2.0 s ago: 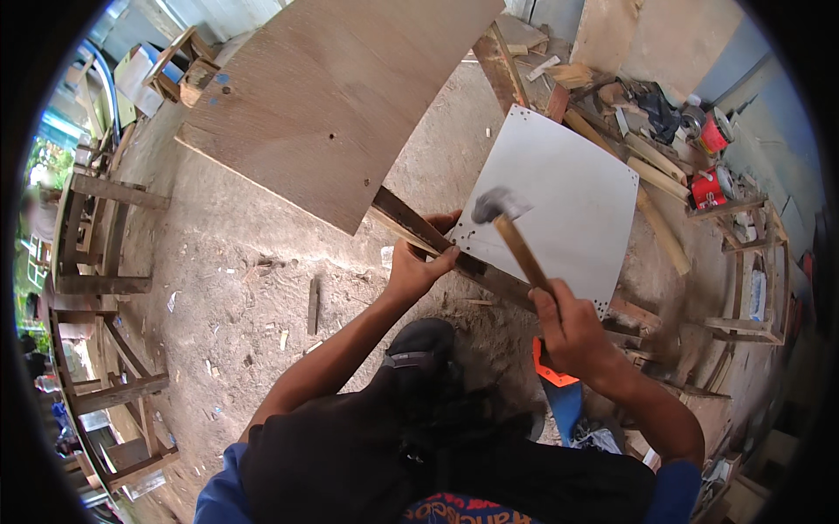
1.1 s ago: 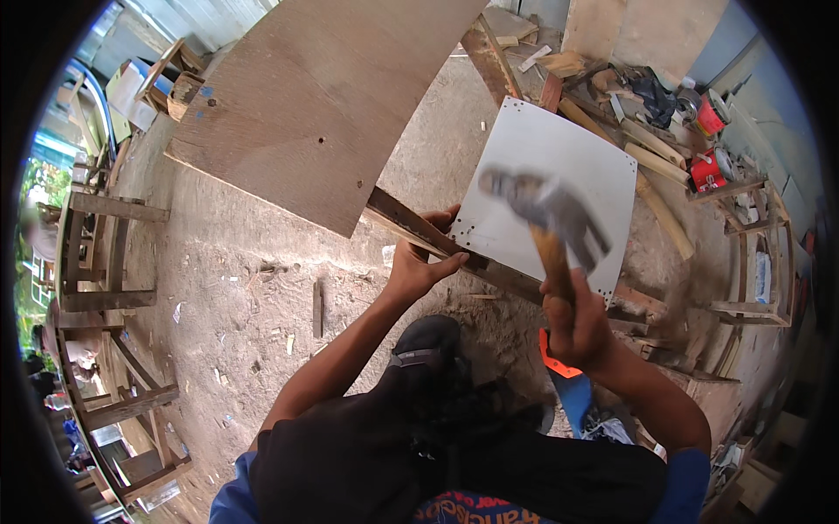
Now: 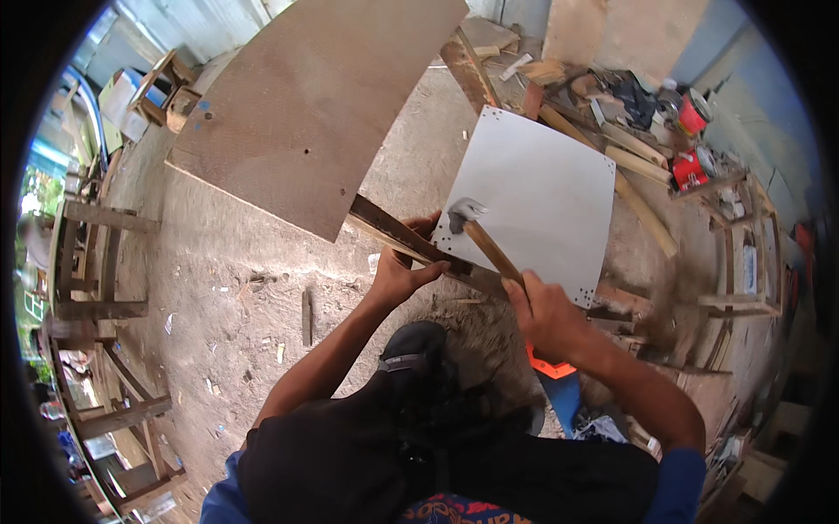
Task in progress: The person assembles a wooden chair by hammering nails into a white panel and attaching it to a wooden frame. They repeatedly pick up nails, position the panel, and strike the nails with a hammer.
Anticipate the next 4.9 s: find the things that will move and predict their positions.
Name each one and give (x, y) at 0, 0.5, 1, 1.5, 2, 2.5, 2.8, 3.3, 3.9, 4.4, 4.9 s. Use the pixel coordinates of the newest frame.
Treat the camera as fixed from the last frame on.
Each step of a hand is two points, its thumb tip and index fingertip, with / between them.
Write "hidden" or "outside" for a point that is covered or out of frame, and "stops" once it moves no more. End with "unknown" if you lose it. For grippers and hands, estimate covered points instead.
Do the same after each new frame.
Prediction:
claw hammer with wooden handle: (490, 250) (526, 287) (481, 360) stops
small metal nail: hidden hidden hidden hidden hidden hidden hidden hidden (581, 443) (562, 376) (563, 332)
left hand: (448, 269)/(431, 220) (445, 269)/(431, 223) (388, 232)/(386, 212) (391, 237)/(395, 223) (510, 303)/(524, 286) (543, 297)/(567, 283) (536, 297)/(560, 285) (539, 299)/(558, 286) (539, 302)/(556, 289) (554, 375)/(546, 382) (560, 335)/(556, 335)
right hand: (512, 284)/(521, 289) (537, 326)/(537, 327) (512, 374)/(521, 366) (583, 263)/(586, 255) (574, 367)/(572, 364) (581, 447)/(588, 446) (582, 439)/(587, 439) (585, 444)/(587, 441) (589, 444)/(578, 443) (574, 372)/(564, 365) (547, 362)/(549, 348)

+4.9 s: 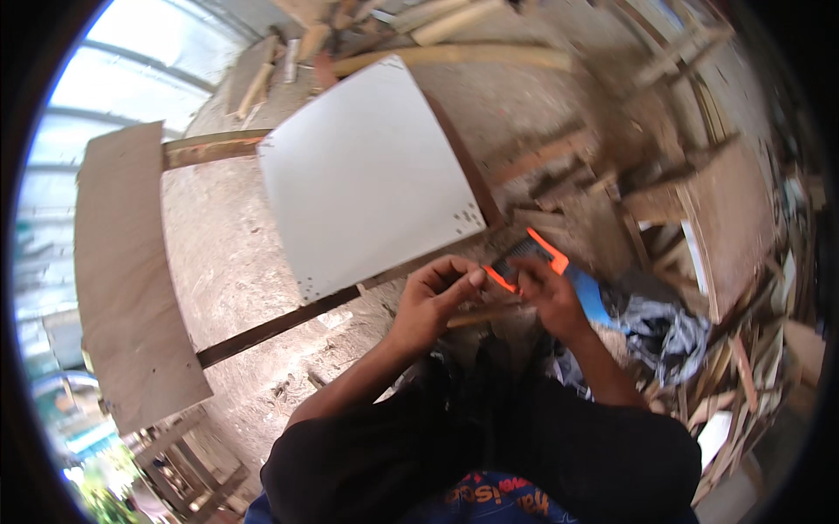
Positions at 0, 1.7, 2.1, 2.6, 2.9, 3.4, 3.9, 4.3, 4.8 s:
claw hammer with wooden handle: (480, 316) (297, 140) (341, 116) (519, 129) (533, 143) (505, 152) (492, 155) (491, 156) (489, 143)
small metal nail: (481, 270) (338, 198) (343, 191) (376, 56) (383, 67) (373, 71) (381, 72) stops
left hand: (476, 278)/(480, 275) (338, 200)/(334, 198) (339, 194)/(337, 191) (376, 61)/(371, 60) (377, 66)/(373, 70) (367, 67)/(365, 71) (376, 68)/(371, 70) (377, 67)/(373, 66) (382, 66)/(376, 65)
right hand: (512, 292)/(506, 274) (321, 144)/(345, 134) (374, 137)/(407, 137) (529, 194)/(533, 202) (530, 198)/(531, 209) (507, 193)/(505, 206) (497, 193)/(496, 204) (496, 196)/(496, 208) (497, 189)/(499, 197)

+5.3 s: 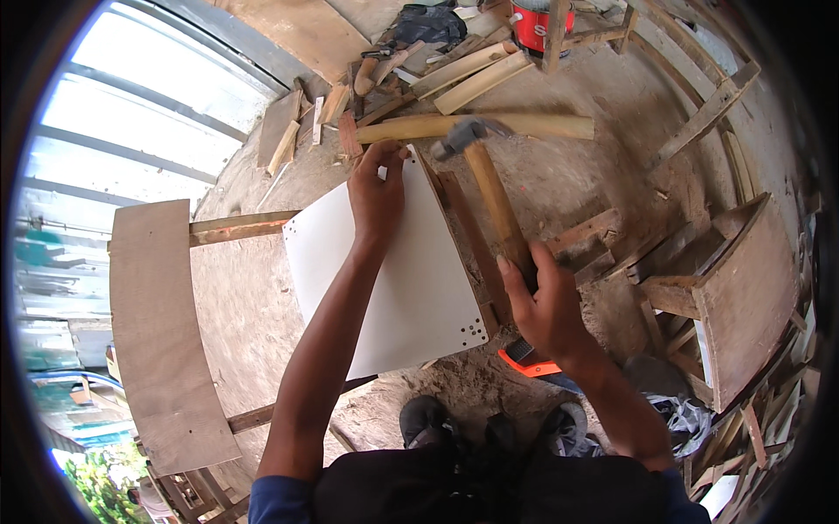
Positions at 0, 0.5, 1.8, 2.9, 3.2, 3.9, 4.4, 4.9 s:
claw hammer with wooden handle: (494, 196) (454, 161) (452, 157) (454, 150) (454, 141) (457, 158) (445, 161) (469, 153)
left hand: (403, 154)/(398, 150) (409, 152)/(400, 145) (412, 151)/(405, 144) (412, 154)/(407, 147) (394, 158)/(399, 148) (390, 161)/(396, 153) (389, 163)/(395, 152) (379, 162)/(384, 151)
right hand: (503, 264)/(514, 261) (477, 212)/(495, 207) (474, 214)/(493, 207) (478, 205)/(495, 196) (478, 207)/(494, 196) (478, 206)/(497, 200) (472, 215)/(488, 204) (481, 211)/(497, 200)

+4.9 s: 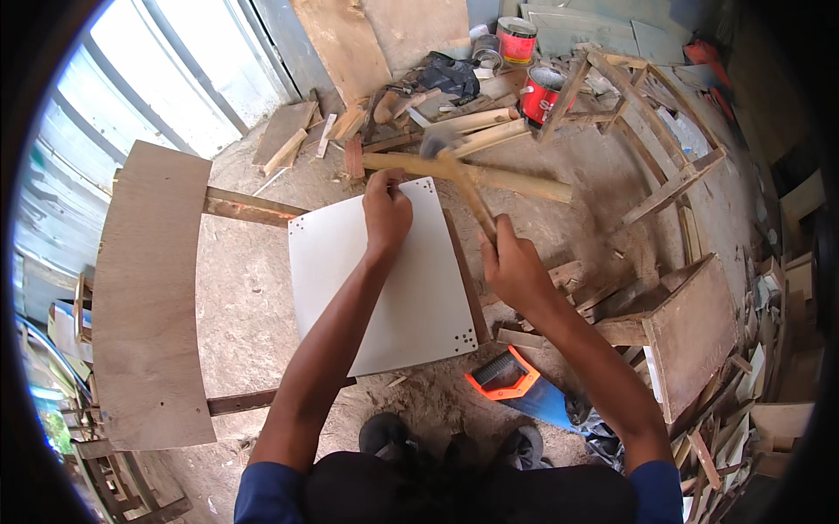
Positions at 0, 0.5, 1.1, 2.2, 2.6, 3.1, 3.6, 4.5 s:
claw hammer with wooden handle: (471, 195) (458, 197) (462, 190) (474, 420) (484, 419) (493, 425) stops
left hand: (393, 184)/(400, 177) (382, 174)/(393, 170) (385, 171)/(388, 165) (409, 160)/(395, 168) (435, 222)/(419, 188) (450, 264)/(451, 241) (451, 265)/(451, 245) (454, 267)/(456, 249)
right hand: (481, 242)/(493, 236) (478, 243)/(488, 239) (477, 230)/(489, 231) (488, 441)/(492, 427) (512, 433)/(523, 418) (595, 421)/(599, 413) (586, 419)/(594, 406) (604, 436)/(604, 429)

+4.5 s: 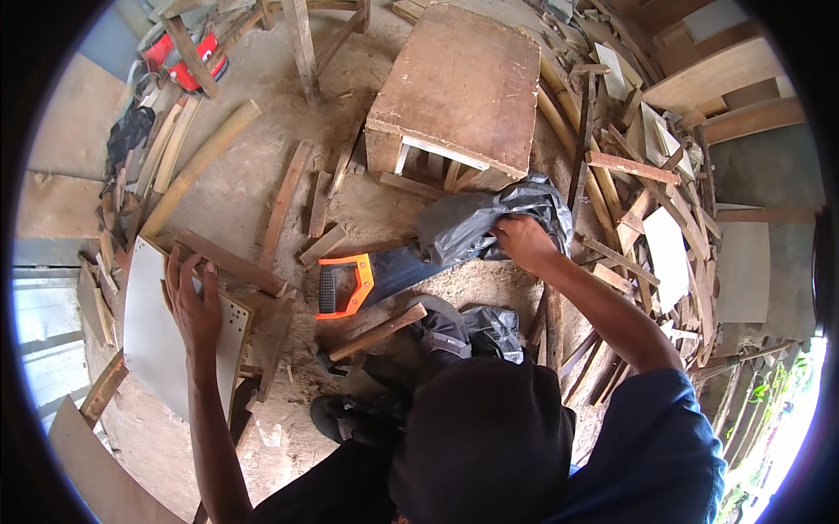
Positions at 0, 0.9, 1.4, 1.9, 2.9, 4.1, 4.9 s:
claw hammer with wooden handle: (372, 337) (372, 337) (366, 339) (369, 336) (300, 298) (112, 344) (117, 350)
small metal nail: hidden (315, 314) (137, 377) (132, 359) stops
left hand: (206, 270)/(197, 256) (317, 334)/(314, 316) (134, 382)/(138, 377) (125, 364)/(130, 362) (124, 360)/(125, 362) stops
right hand: (501, 238)/(496, 232) (321, 311)/(326, 306) (395, 327)/(386, 306) (399, 330)/(386, 314) (333, 313)/(334, 300) (140, 341)/(147, 330) (145, 344)/(151, 334)

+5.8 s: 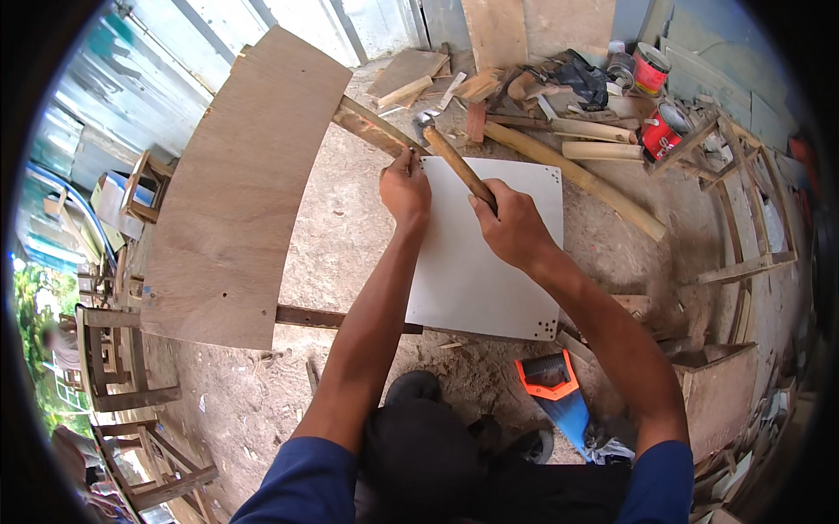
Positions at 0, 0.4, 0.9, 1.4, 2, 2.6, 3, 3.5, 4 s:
claw hammer with wooden handle: (456, 162) (452, 161) (451, 161) (451, 162) (448, 162) (436, 160) (431, 152) stops
left hand: (414, 156)/(407, 149) (414, 156)/(411, 150) (409, 154)/(407, 149) (411, 155)/(409, 148) (416, 153)/(409, 145) (415, 157)/(409, 153) (414, 154)/(409, 149) (416, 153)/(410, 149) (401, 163)/(395, 164)
right hand: (475, 199)/(483, 202) (472, 198)/(480, 200) (471, 197)/(479, 201) (472, 200)/(480, 204) (465, 196)/(476, 201) (459, 199)/(469, 199) (456, 193)/(467, 193) stops

